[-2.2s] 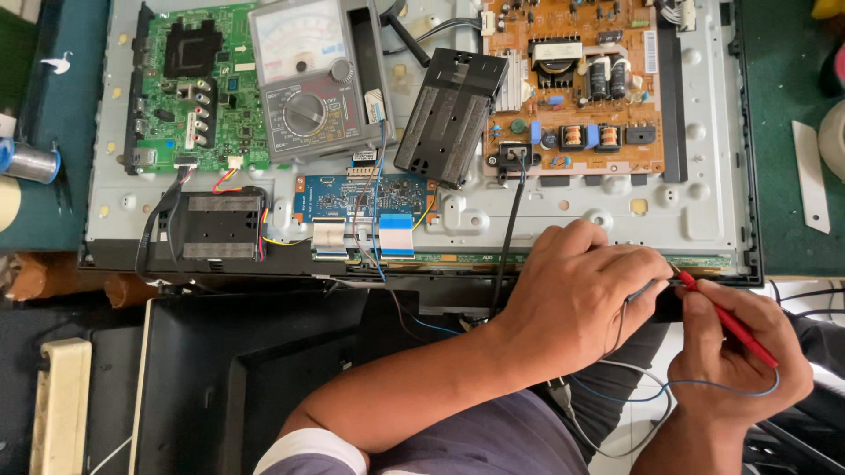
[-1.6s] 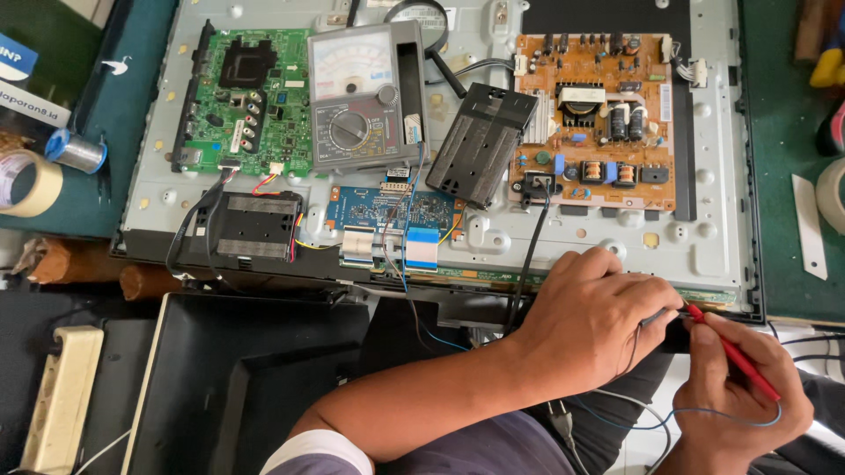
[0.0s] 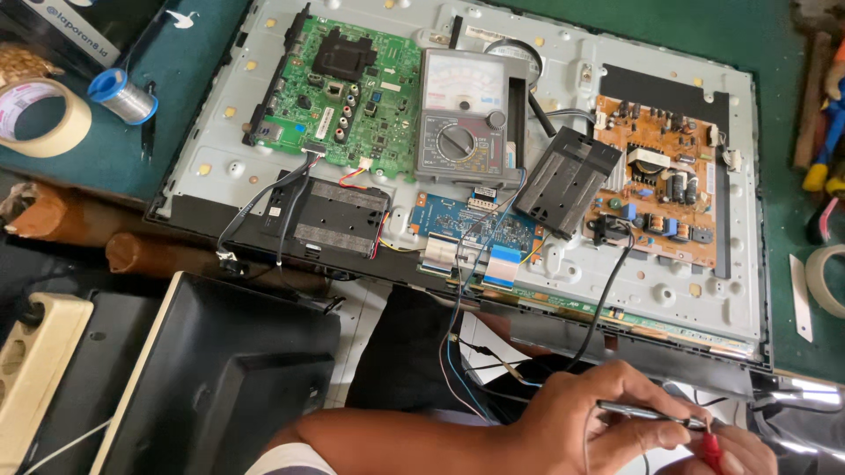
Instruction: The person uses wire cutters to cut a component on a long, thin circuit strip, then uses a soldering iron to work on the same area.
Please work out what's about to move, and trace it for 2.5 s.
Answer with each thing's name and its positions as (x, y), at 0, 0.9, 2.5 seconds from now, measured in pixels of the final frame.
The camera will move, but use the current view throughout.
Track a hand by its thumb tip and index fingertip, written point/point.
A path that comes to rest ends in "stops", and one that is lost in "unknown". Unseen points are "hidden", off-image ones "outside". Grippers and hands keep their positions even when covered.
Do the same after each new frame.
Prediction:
black multimeter probe: (639, 412) (466, 387) (411, 423)
left hand: (681, 439)/(682, 419) (516, 413)/(487, 395) (458, 401)/(468, 382)

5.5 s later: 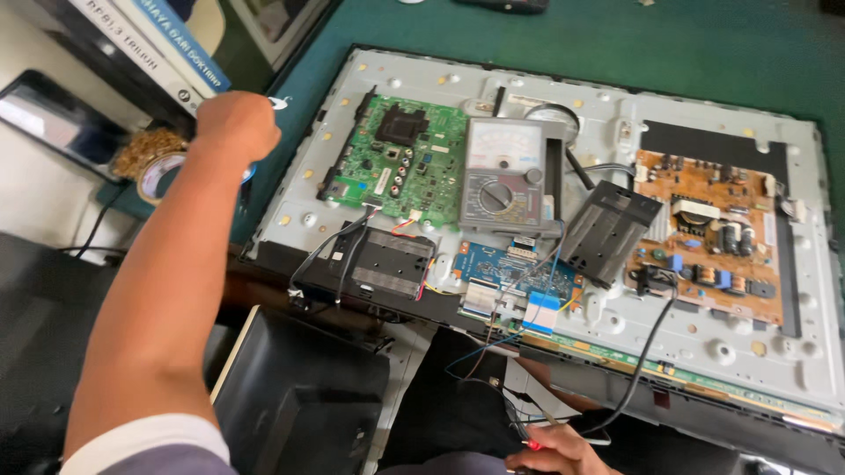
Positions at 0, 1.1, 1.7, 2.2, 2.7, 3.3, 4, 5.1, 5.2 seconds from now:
left hand: (271, 132)/(261, 145) (529, 449)/(532, 458) (527, 454)/(532, 454) (530, 456)/(534, 459) (528, 454)/(534, 456) (529, 454)/(532, 456) (529, 446)/(536, 456) stops

